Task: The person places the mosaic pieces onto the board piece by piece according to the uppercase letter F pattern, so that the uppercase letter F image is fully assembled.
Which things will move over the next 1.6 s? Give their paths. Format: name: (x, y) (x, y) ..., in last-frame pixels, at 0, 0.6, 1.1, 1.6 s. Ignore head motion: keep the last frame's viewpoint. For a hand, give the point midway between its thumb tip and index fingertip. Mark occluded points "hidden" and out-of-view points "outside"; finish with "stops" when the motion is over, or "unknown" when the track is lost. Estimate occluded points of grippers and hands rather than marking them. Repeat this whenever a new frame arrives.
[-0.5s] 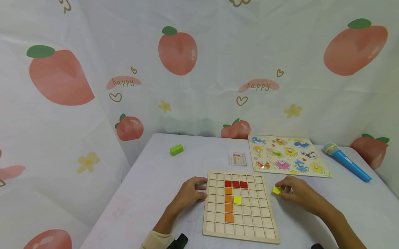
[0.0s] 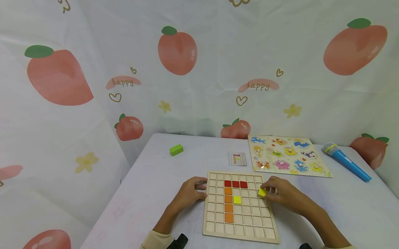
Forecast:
yellow square mosaic tile: (262, 193) (250, 197) (246, 200) (246, 200)
right hand: (261, 196) (247, 202) (244, 204) (243, 204)

